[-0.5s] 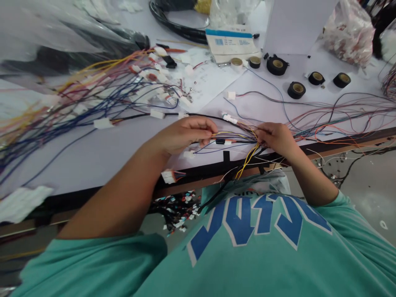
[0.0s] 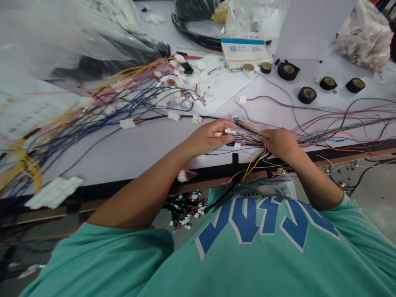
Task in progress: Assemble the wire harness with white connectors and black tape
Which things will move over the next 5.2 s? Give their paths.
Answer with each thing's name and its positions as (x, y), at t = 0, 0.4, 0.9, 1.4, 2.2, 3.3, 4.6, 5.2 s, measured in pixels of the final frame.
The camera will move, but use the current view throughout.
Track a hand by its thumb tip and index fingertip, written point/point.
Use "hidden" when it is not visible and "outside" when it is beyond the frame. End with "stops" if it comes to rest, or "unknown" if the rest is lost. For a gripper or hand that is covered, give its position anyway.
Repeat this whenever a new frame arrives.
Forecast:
left hand: (236, 138)/(235, 131) (230, 132)/(227, 136) (229, 133)/(227, 136) (229, 135)/(228, 137) (228, 135)/(227, 137) (230, 136)/(228, 138) (232, 128)/(223, 138) (229, 130)/(219, 139)
right hand: (258, 136)/(258, 141) (260, 144)/(255, 142) (266, 145)/(261, 145) (264, 144)/(259, 150) (261, 139)/(254, 137) (238, 124)/(239, 127) (243, 133)/(242, 139) (255, 139)/(260, 144)

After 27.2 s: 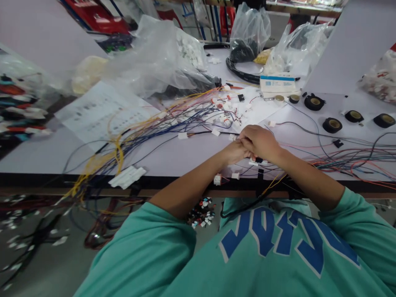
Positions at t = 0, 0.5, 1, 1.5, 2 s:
left hand: (260, 148)/(254, 152) (260, 142)/(259, 146) stops
right hand: (244, 140)/(237, 144) (252, 140)/(249, 141) (273, 156)/(269, 160) (299, 146)/(295, 149) (297, 174)/(292, 177)

